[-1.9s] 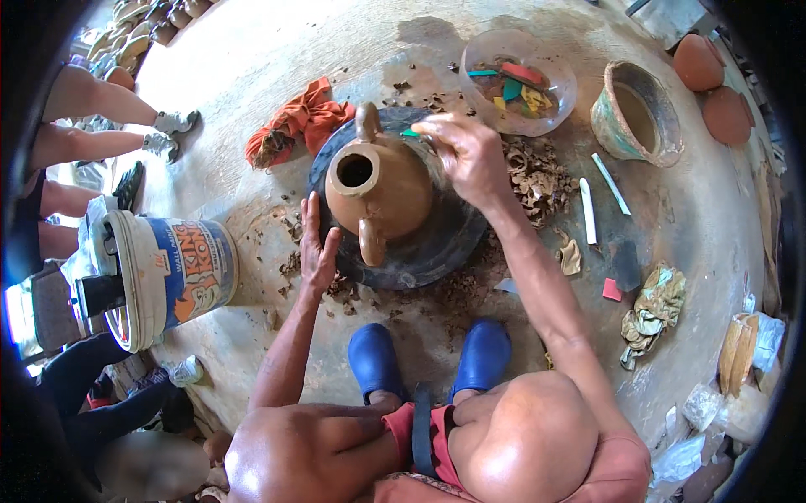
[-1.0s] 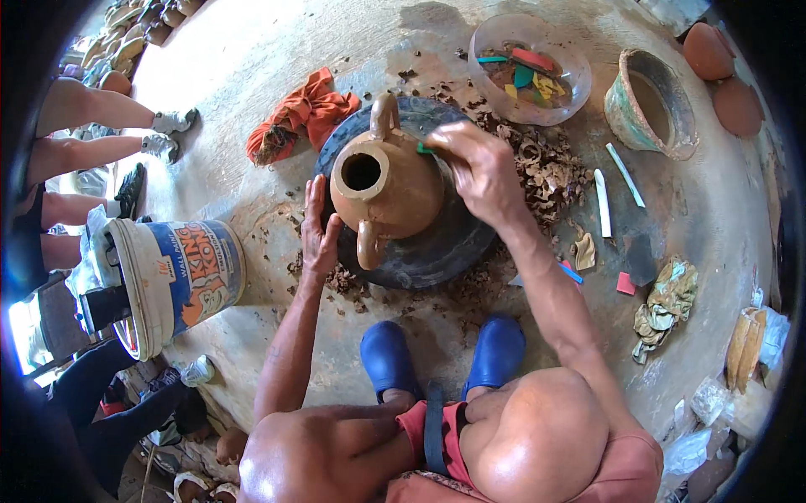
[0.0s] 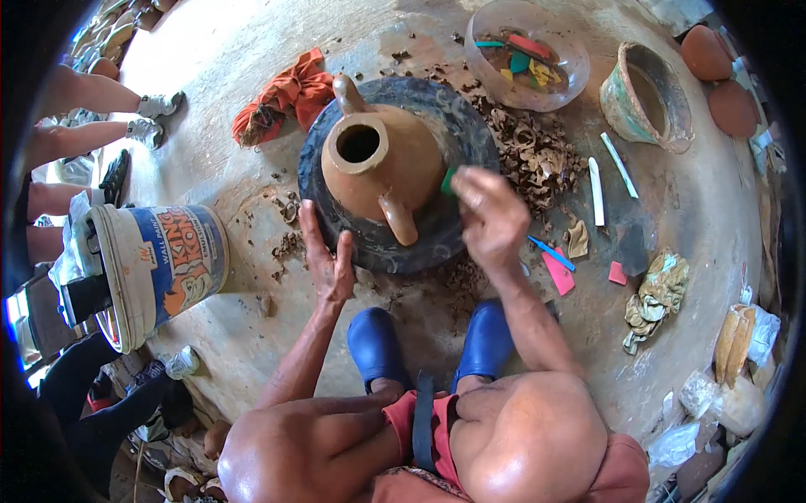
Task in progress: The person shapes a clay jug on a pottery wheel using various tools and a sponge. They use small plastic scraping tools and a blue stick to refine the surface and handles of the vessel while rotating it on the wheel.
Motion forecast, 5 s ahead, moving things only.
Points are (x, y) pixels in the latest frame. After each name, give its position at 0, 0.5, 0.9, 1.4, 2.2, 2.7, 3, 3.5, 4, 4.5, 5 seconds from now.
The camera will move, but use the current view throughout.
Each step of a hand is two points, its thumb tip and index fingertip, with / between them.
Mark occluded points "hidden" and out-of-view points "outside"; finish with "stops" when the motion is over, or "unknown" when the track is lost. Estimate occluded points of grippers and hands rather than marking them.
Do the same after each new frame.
two-handled clay jug: (382, 162) (391, 157) (395, 157) (409, 147) (405, 151) (405, 151) (405, 151) (396, 153) (392, 154) (386, 153) (383, 154)
green plastic scraper: (450, 181) (444, 210) (445, 202) (493, 197) (512, 238) (604, 204) (523, 107) (457, 135) (432, 119) (430, 193) (408, 202)
left hand: (346, 227)/(303, 200) (356, 235)/(351, 228) (333, 212)/(335, 210) (338, 213)/(331, 209) unknown
right hand: (461, 189)/(453, 174) (458, 202)/(457, 185) (460, 184)/(458, 165) (497, 179)/(497, 169) (528, 223)/(528, 216) (620, 190)/(616, 157) (534, 100)/(524, 88) (467, 146)/(452, 128) (456, 133)/(442, 112) (447, 196)/(438, 179) (424, 210)/(425, 192)

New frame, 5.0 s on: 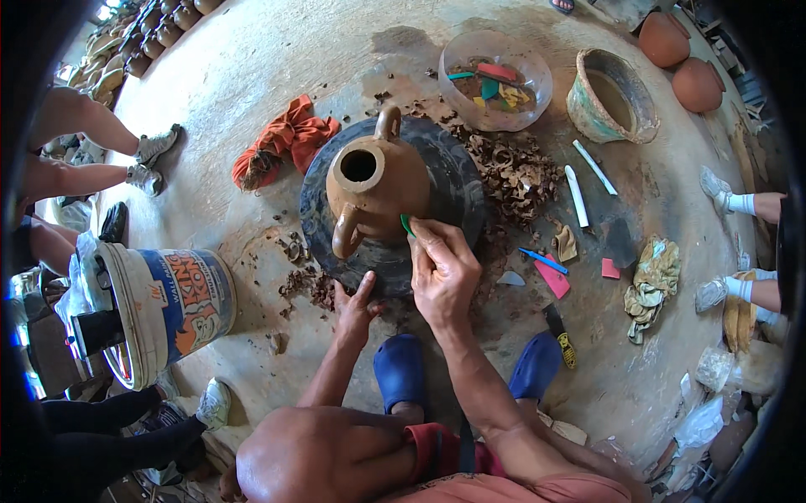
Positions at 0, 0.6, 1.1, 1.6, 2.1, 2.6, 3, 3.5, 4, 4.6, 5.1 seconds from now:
green plastic scraper: (407, 224) (409, 182) (443, 176) (455, 164) (429, 223) (423, 214) (421, 183) (447, 204) (429, 214) (420, 192) (405, 140)
left hand: (371, 273)/(354, 265) (395, 273)/(367, 268) (382, 271)/(360, 261) (383, 272)/(361, 262) (404, 280)/(378, 270) (366, 267)/(354, 264) (381, 274)/(367, 267) (372, 275)/(359, 271) (332, 255)/(320, 255) (319, 241)/(318, 237) (312, 224)/(312, 213)
right hand: (423, 230)/(422, 213) (412, 151)/(412, 142) (436, 146)/(431, 137) (457, 140)/(452, 130) (438, 237)/(426, 226) (424, 243)/(406, 229) (421, 217)/(406, 201) (447, 219)/(435, 204) (443, 217)/(435, 205) (436, 199)/(421, 184) (426, 142)/(405, 128)

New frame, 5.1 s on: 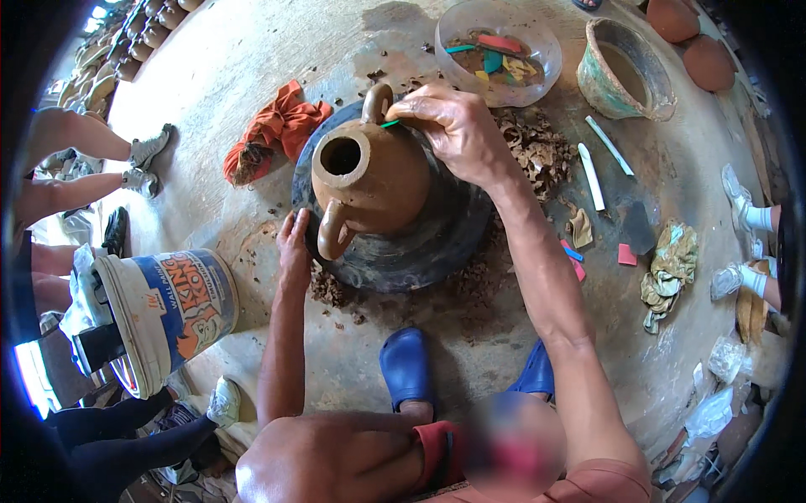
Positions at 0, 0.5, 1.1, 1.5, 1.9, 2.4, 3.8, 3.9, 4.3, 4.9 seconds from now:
two-handled clay jug: (370, 176) (366, 174) (369, 170) (377, 166) (377, 170) (382, 174) (402, 169) (403, 169) (397, 171) (372, 176)
green plastic scraper: (392, 124) (443, 149) (433, 191) (427, 224) (434, 196) (400, 221) (466, 154) (475, 151) (423, 196) (426, 165)
left hand: (306, 218)/(306, 206) (315, 221)/(310, 206) (337, 257)/(336, 254) (398, 272)/(399, 272) (355, 257)/(367, 258) (337, 249)/(342, 251) (358, 256)/(355, 255) (362, 259)/(357, 257) (367, 265)/(360, 260) (323, 249)/(333, 251)
right hand: (416, 125)/(391, 112) (453, 152)/(442, 136) (442, 203)/(434, 186) (430, 216)/(433, 204) (437, 203)/(436, 182) (416, 221)/(409, 202) (478, 126)/(471, 115) (491, 126)/(484, 118) (437, 214)/(415, 200) (446, 173)/(431, 160)

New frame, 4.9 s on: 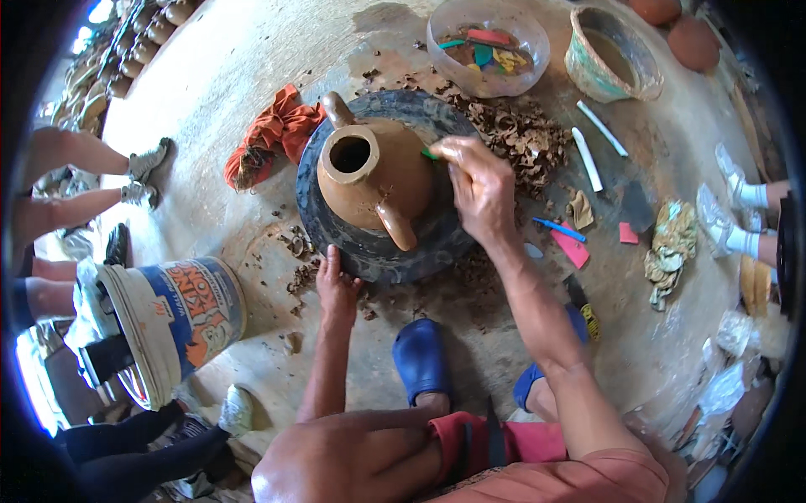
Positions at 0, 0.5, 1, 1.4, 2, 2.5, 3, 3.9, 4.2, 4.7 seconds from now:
two-handled clay jug: (375, 172) (380, 170) (394, 162) (396, 160) (394, 158) (389, 163) (385, 160) (374, 164) (370, 164) (361, 165)
green plastic scraper: (431, 155) (426, 223) (422, 153) (444, 139) (411, 172) (427, 193) (459, 198) (547, 148) (597, 189) (556, 166)
left hand: (331, 247)/(340, 249) (389, 266)/(396, 262) (350, 249)/(356, 252) (378, 261)/(383, 258) (409, 266)/(419, 266) (383, 265)/(389, 264) (387, 265)/(399, 264) (383, 261)/(395, 259) (381, 269)/(389, 269) (350, 259)/(356, 256)
right hand: (450, 162)/(436, 149) (433, 211)/(436, 197) (436, 164)/(430, 146) (453, 154)/(448, 136) (420, 196)/(391, 177) (431, 215)/(409, 202) (468, 207)/(457, 195) (558, 156)/(553, 145) (606, 178)/(605, 172) (568, 193)/(565, 177)

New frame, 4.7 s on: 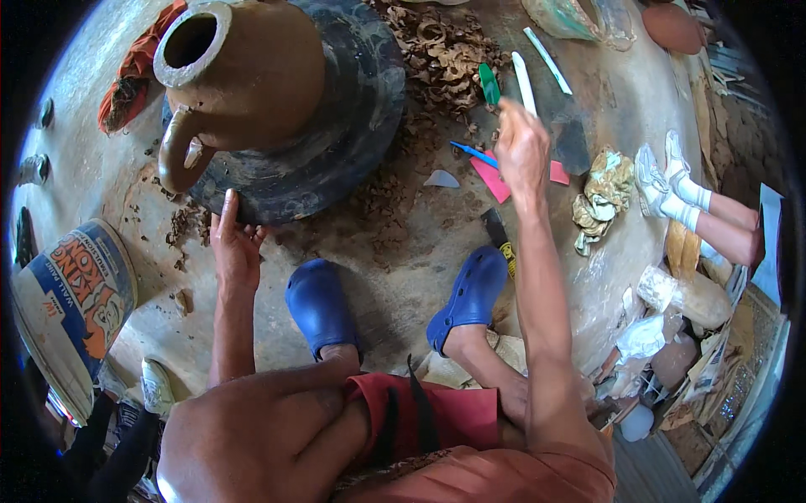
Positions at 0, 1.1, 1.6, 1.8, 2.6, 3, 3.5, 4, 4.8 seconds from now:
two-handled clay jug: (243, 78) (275, 123) (252, 117) (250, 107) (260, 94) (271, 86) (282, 83) (287, 80) (288, 69)
translucent pale plastic scraper: (441, 180) hidden outside outside (291, 4) (290, 26) (114, 17) (208, 8) (153, 15)
left hand: (228, 194)/(237, 189) (218, 210)/(217, 198) (205, 192)/(210, 181) (205, 186)/(207, 173) (222, 195)/(227, 191) (237, 196)/(238, 191) (229, 188)/(227, 184) (212, 169)/(213, 165) (193, 136)/(201, 128)
right hand: (499, 117)/(499, 98) outside outside (343, 32)/(325, 2) (332, 45)/(316, 25) (356, 52)/(353, 36) (296, 7)/(289, 1) (309, 3)/outside outside

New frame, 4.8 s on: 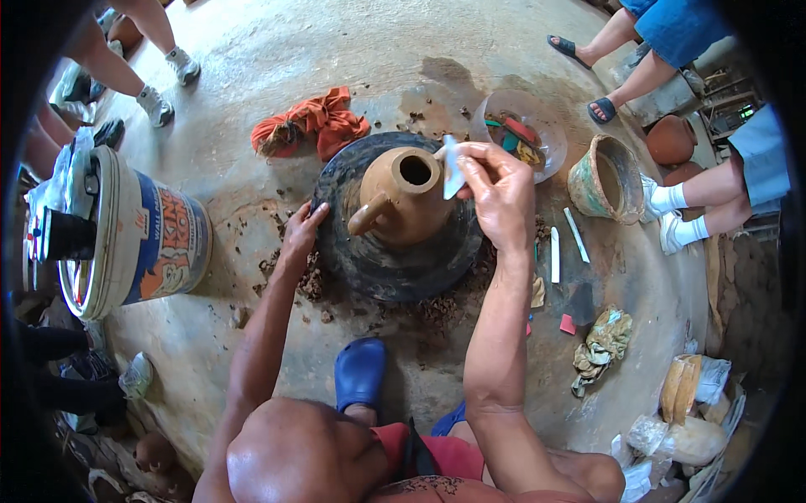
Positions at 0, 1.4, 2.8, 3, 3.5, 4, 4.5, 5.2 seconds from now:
two-handled clay jug: (407, 195) (397, 188) (367, 184) (363, 179) (367, 184) (365, 192) (389, 197) (391, 202)
translucent pale plastic scraper: (451, 169) (436, 222) (430, 231) (445, 223) (438, 216) (427, 206) (437, 213) hidden
left hand: (325, 204)/(327, 202) (349, 263)/(344, 261) (351, 276)/(346, 277) (338, 266)/(344, 270) (332, 262)/(344, 265) (315, 241)/(326, 245) (324, 240)/(326, 242) (339, 261)/(330, 258)
right hand: (462, 159)/(455, 155) (424, 245)/(424, 232) (429, 251)/(431, 237) (449, 237)/(452, 223) (445, 234)/(443, 217) (442, 223)/(445, 211) (443, 210)/(446, 199) (446, 212)/(445, 214)

